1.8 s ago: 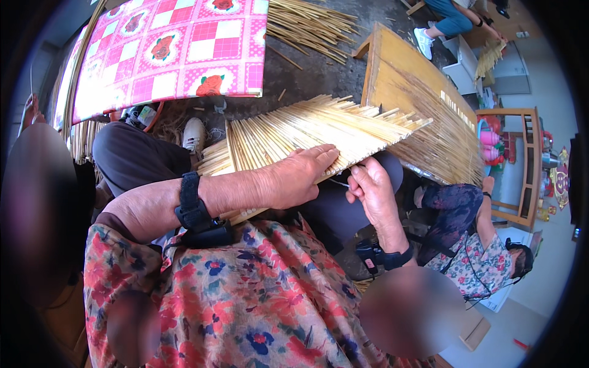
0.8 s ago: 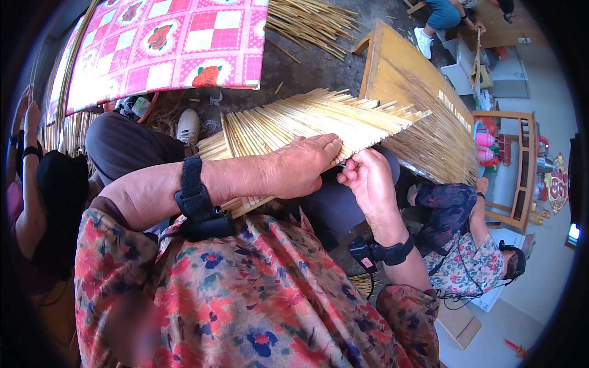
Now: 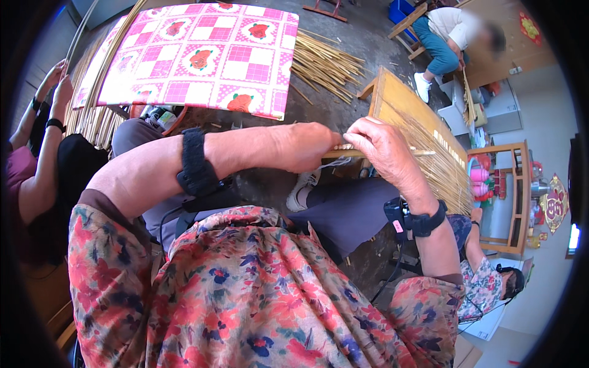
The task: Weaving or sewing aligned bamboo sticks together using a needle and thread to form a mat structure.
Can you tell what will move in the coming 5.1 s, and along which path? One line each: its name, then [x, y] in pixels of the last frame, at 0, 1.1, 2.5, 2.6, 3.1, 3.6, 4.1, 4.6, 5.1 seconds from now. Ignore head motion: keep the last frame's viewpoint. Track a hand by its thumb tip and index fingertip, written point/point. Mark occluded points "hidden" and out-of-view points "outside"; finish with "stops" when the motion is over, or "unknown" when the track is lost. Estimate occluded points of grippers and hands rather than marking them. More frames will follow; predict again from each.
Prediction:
bamboo stick mat: [339, 153] [253, 146] [250, 139] [251, 135] [240, 141] [221, 136] [221, 136] [221, 136] [237, 145]
needle with white thread: [341, 161] hidden [295, 104] [276, 105] [269, 123] [266, 129] [254, 138] [265, 126] [311, 64]
left hand: [310, 162]/[334, 148] [265, 176]/[290, 168] [231, 127]/[261, 124] [235, 114]/[257, 108] [217, 145]/[222, 125] [262, 168]/[255, 151] [216, 226]/[223, 221] [204, 143]/[220, 113] [233, 149]/[242, 132]
right hand: [349, 137]/[353, 136] [291, 151]/[301, 151] [301, 78]/[295, 71] [277, 107]/[269, 102] [269, 124]/[266, 128] [270, 121]/[275, 127] [271, 120]/[275, 127] [267, 115]/[272, 122] [335, 24]/[333, 34]

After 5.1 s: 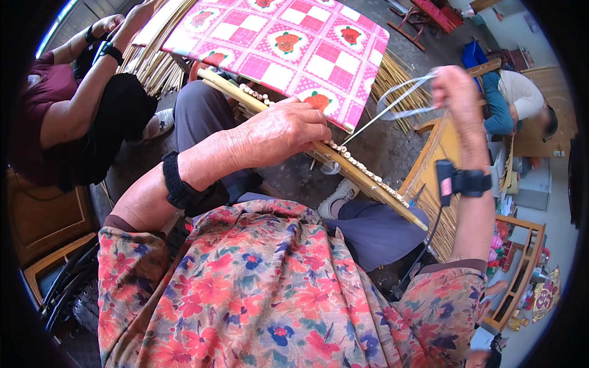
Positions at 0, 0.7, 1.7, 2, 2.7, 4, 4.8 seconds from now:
bamboo stick mat: [318, 149] [308, 140] [299, 130] [302, 132] [319, 151] [301, 146] [317, 144]
needle with white thread: [405, 97] [346, 138] [340, 140] [339, 136] [385, 142] [337, 190] [351, 129]
left hand: [310, 150]/[326, 139] [321, 164]/[338, 150] [324, 182]/[343, 171] [328, 188]/[346, 175] [295, 168]/[314, 151] [292, 189]/[308, 176] [315, 143]/[328, 122]
right hand: [440, 69]/[434, 78] [348, 118]/[338, 127] [361, 95]/[347, 103] [350, 94]/[339, 107] [408, 116]/[397, 112] [354, 201]/[345, 190] [361, 154]/[356, 149]

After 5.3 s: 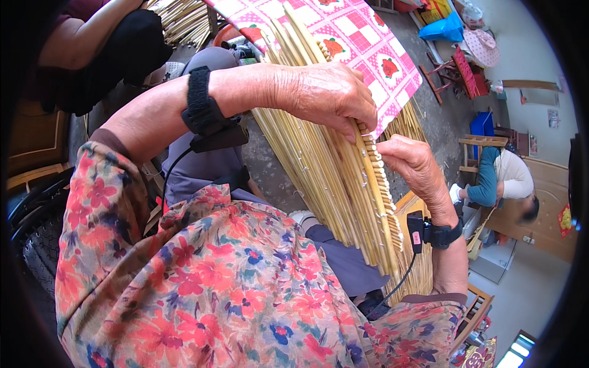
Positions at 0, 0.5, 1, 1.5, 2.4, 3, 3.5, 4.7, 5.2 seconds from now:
bamboo stick mat: [327, 166] [325, 164] [324, 169] [316, 174] [314, 174] [323, 170] [324, 166] [328, 178] [326, 175]
needle with white thread: [372, 164] [373, 166] [373, 168] [368, 165] hidden hidden [394, 143] hidden hidden
left hand: [344, 142]/[364, 129] [344, 149]/[361, 136] [336, 154]/[361, 142] [334, 158]/[359, 148] [338, 159]/[355, 147] [353, 151]/[371, 142] [349, 156]/[368, 144] [350, 172]/[363, 164] [350, 174]/[368, 168]
right hand: [377, 160]/[373, 153] [378, 164]/[371, 157] [383, 173]/[376, 163] [389, 176]/[378, 169] [377, 175]/[372, 172] [385, 172]/[382, 162] [403, 149]/[405, 140] [376, 173]/[369, 166] [379, 176]/[372, 167]

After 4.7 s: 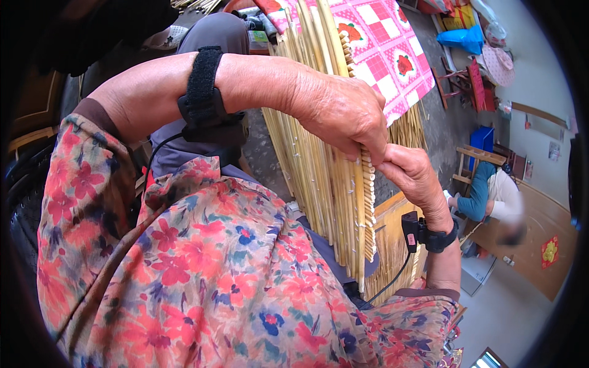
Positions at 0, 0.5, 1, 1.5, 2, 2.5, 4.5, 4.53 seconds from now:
bamboo stick mat: [331, 166] [329, 162] [326, 163] [328, 161] [321, 134] [304, 149] [311, 166] [310, 166]
needle with white thread: hidden hidden hidden [392, 174] [362, 167] [322, 209] [367, 164] [365, 164]
left hand: [354, 164]/[368, 158] [354, 166]/[372, 163] [355, 159]/[375, 159] [348, 161]/[366, 159] [310, 165]/[338, 162] [273, 187]/[293, 193] [327, 157]/[341, 147] [330, 155]/[343, 146]
right hand: [378, 168]/[373, 160] [381, 172]/[375, 162] [381, 170]/[380, 162] [414, 168]/[410, 163] [378, 189]/[379, 183] [352, 224]/[351, 205] [379, 183]/[367, 173] [378, 182]/[367, 172]

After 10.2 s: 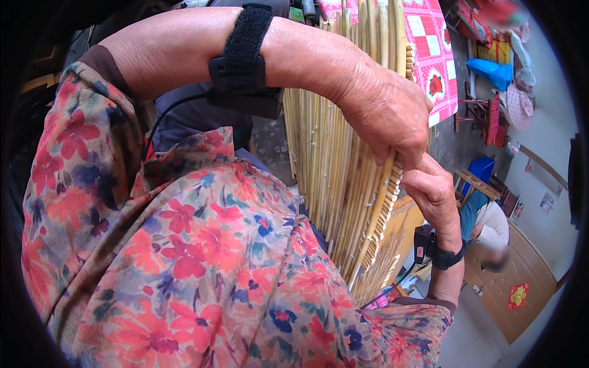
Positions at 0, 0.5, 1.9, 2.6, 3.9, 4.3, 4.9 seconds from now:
bamboo stick mat: [344, 158] [343, 160] [351, 165] [355, 168] [350, 162] stops
left hand: [378, 163]/[399, 162] [378, 164]/[396, 162] [389, 164]/[401, 171] [391, 167]/[403, 173] [381, 162]/[398, 159] stops
right hand: [399, 186]/[400, 179] [401, 188]/[399, 182] [403, 189]/[398, 181] [398, 191]/[395, 180] [406, 186]/[407, 179] stops

